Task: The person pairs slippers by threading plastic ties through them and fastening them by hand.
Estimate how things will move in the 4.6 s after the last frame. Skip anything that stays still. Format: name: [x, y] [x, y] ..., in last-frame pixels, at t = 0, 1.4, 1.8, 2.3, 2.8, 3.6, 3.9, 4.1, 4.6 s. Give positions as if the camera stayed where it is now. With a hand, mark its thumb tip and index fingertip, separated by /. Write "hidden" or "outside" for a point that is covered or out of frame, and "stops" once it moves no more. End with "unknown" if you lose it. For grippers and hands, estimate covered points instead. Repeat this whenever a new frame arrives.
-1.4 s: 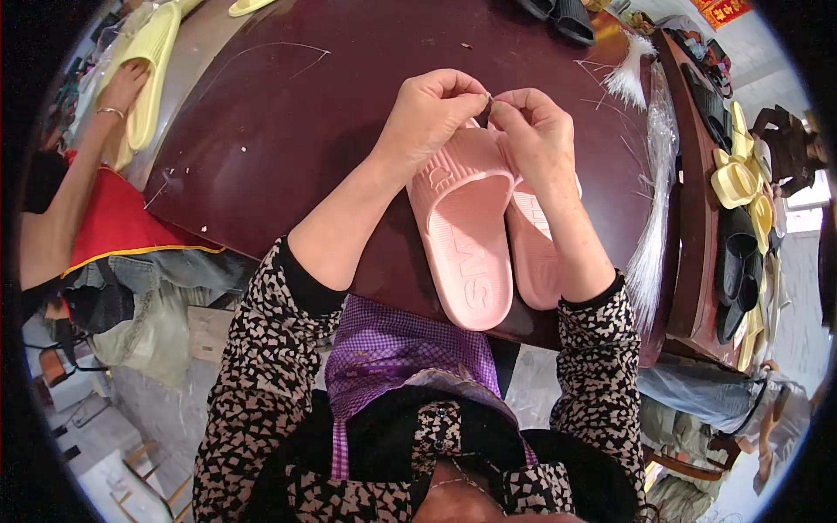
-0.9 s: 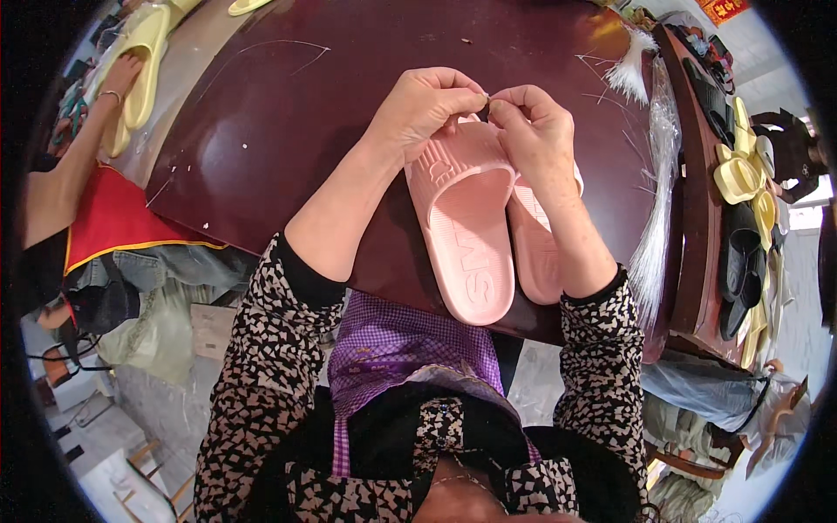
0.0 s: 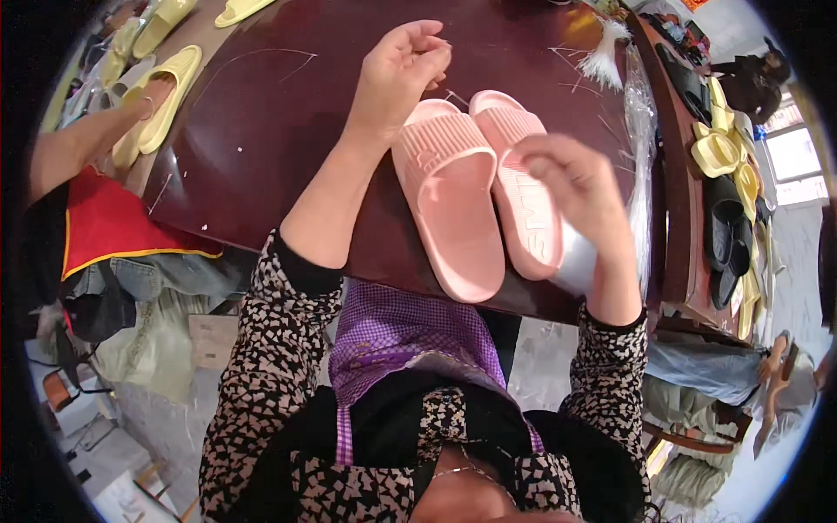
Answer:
pair of pink slippers: [484, 194] hidden [718, 242] [716, 228] [720, 232] [726, 248] stops
left hand: [449, 56]/[442, 30] [784, 336]/[807, 220] [365, 187]/[379, 153] [292, 193]/[288, 181] [294, 192]/[293, 184] stops
right hand: [537, 164]/[525, 147] [714, 234]/[712, 225] [721, 223]/[727, 204] [703, 205]/[712, 194] [695, 205]/[701, 197] [604, 213]/[604, 191] [597, 221]/[597, 199] stops

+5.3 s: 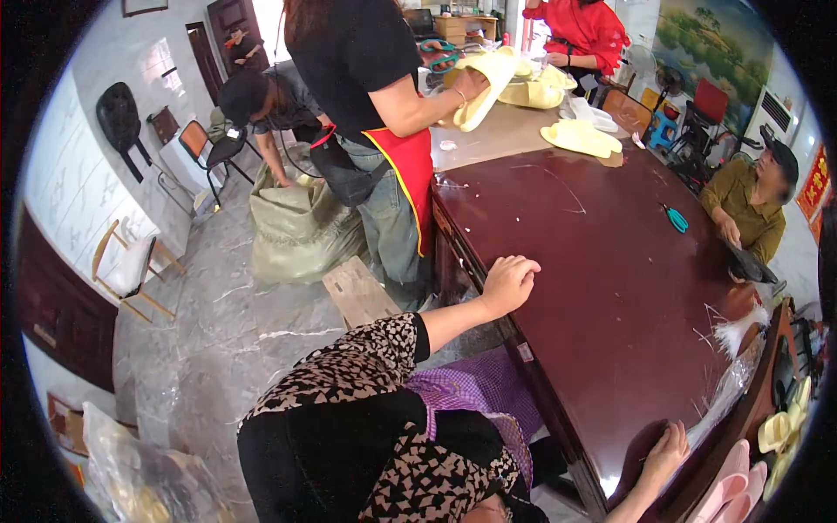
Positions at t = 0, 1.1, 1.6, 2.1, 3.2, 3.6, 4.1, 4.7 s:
thin clear plastic tie: hidden hidden hidden hidden hidden hidden [651, 482] [656, 457]
left hand: [531, 274]/[535, 271] [563, 249]/[569, 238] [611, 321]/[620, 320] [612, 330]/[622, 327] [615, 320]/[622, 318] [614, 319]/[620, 317] [625, 400]/[633, 400] [675, 443]/[669, 447]
right hand: [670, 433]/[674, 427] [662, 436]/[669, 429] [700, 446]/[702, 443] [691, 423]/[695, 414] [675, 469]/[674, 476] [675, 470]/[675, 470] [665, 472]/[663, 471] [654, 457]/[661, 454]

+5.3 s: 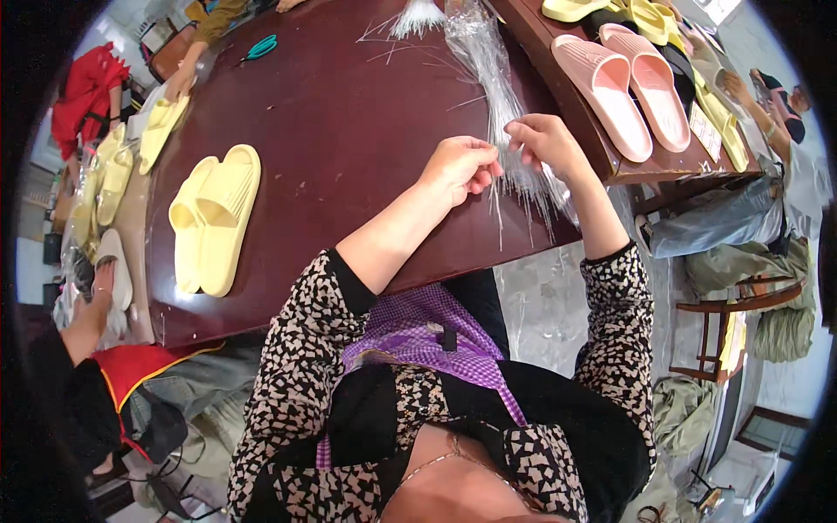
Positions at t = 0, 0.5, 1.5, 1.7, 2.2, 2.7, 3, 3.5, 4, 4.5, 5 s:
pair of yellow slippers: [216, 220] [216, 220] [216, 220] [216, 220] [216, 220] [216, 220] [216, 220] [216, 220] [225, 214] [357, 181] [338, 177]
thin clear plastic tie: [498, 183] [497, 184] [488, 175] [477, 178] [476, 211] [370, 302] [325, 293] [332, 216] [442, 121] [440, 121] [299, 222]
left hand: [496, 151]/[494, 153] [501, 151]/[501, 155] [480, 146]/[479, 150] [475, 147]/[473, 152] [489, 182]/[488, 183] [390, 260]/[392, 265] [334, 248]/[336, 253] [235, 219]/[232, 212] [218, 201]/[212, 205] [330, 156]/[337, 158] [314, 215]/[325, 215]
right hand: [510, 128]/[508, 133] [499, 122]/[505, 137] [519, 119]/[521, 130] [527, 129]/[535, 138] [503, 123]/[498, 92] [511, 115]/[503, 89] [470, 102]/[454, 75] [389, 190]/[372, 187] [452, 138]/[436, 149] [446, 137]/[425, 150] [346, 247]/[342, 267]

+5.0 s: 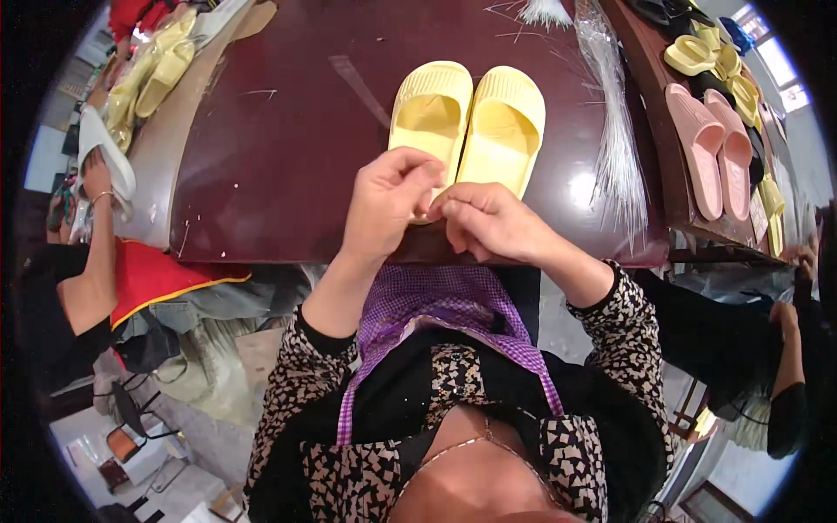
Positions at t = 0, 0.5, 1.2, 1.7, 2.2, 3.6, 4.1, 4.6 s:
pair of yellow slippers: [467, 135] [468, 136] [706, 74] [720, 81] stops
thin clear plastic tie: [408, 163] [343, 147] [367, 143] [376, 137] [377, 156] [374, 141] [374, 136] [381, 143]
left hand: [430, 163]/[439, 166] [334, 102]/[344, 107] [365, 105]/[370, 111] [369, 107]/[376, 112] [368, 105]/[375, 109] [367, 108]/[374, 114] [372, 111]/[378, 114] [375, 107]/[379, 110]
right hand: [450, 204]/[436, 222] [461, 138]/[460, 116] [722, 81]/[724, 78] [616, 57]/[603, 41] [404, 330]/[343, 328] unknown

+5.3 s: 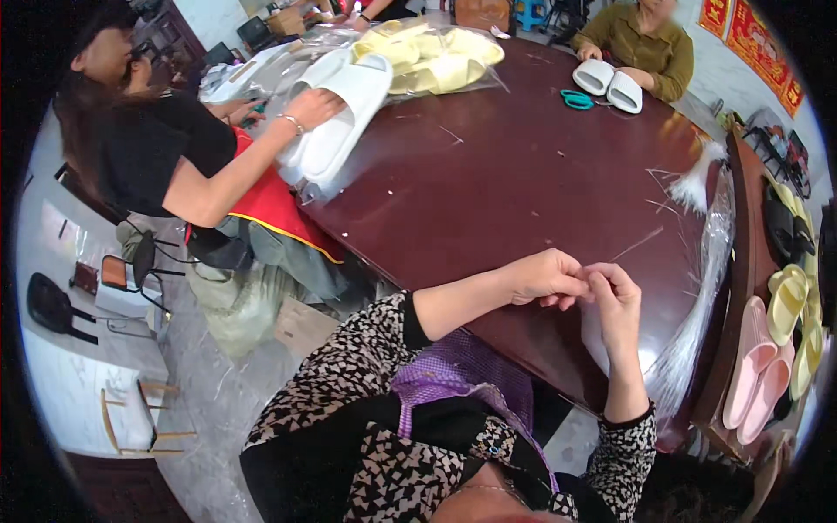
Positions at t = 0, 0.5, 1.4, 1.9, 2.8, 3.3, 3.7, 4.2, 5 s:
pair of white slippers: [332, 112] [332, 112] [332, 112] [477, 196] [563, 257] [556, 251] stops
thin clear plastic tie: [586, 277] [589, 287] [593, 289] [610, 288] [629, 267] [627, 286] [595, 337] [604, 294] [616, 223]
left hand: [588, 290]/[585, 298] [529, 286]/[527, 286] [456, 291]/[458, 287] [429, 215]/[424, 197] [564, 237]/[556, 235] [564, 304]/[568, 303] [545, 347]/[553, 340] [552, 291]/[548, 287] [563, 251]/[557, 248]
right hand: [595, 274]/[586, 273] [644, 262]/[633, 263] [646, 259]/[638, 258] [642, 259]/[632, 257] [643, 257]/[633, 254] [655, 258]/[642, 256] [610, 285]/[601, 289] [618, 281]/[617, 282] [627, 210]/[633, 221]

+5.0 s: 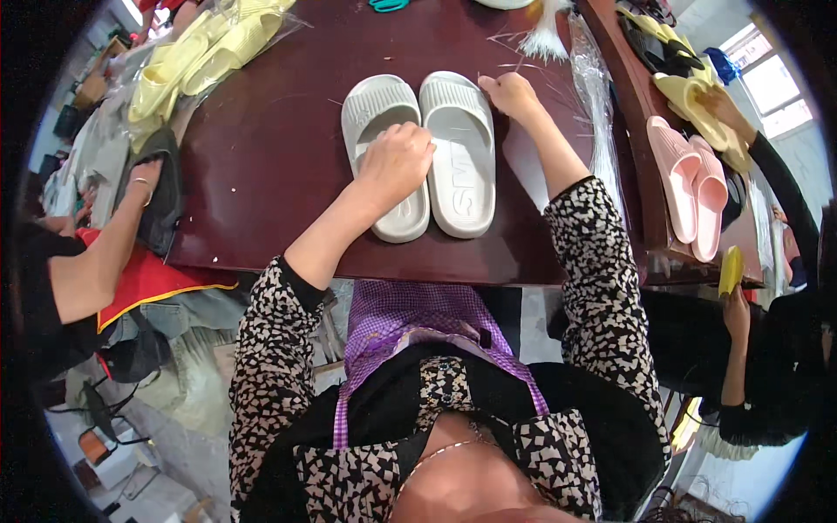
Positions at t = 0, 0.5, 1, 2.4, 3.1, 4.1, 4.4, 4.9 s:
pair of white slippers: [421, 154] [423, 158] [426, 166] [451, 213] [448, 215] [447, 214] [447, 213] [435, 191]
thin clear plastic tie: [473, 98] [451, 64] [377, 83] [437, 98] [433, 110] [432, 115] [430, 113] hidden
left hand: [430, 149]/[422, 149] [412, 140]/[411, 138] [413, 148]/[411, 142] [425, 102]/[428, 103] [419, 106]/[426, 107] [423, 113]/[428, 115] [419, 109]/[424, 110] [340, 87]/[338, 80]
right hand: [480, 83]/[491, 90] [446, 55]/[444, 56] [385, 87]/[387, 89] [449, 109]/[446, 110] [448, 119]/[443, 118] [444, 120]/[439, 117] [443, 113]/[440, 110] [427, 194]/[423, 180]

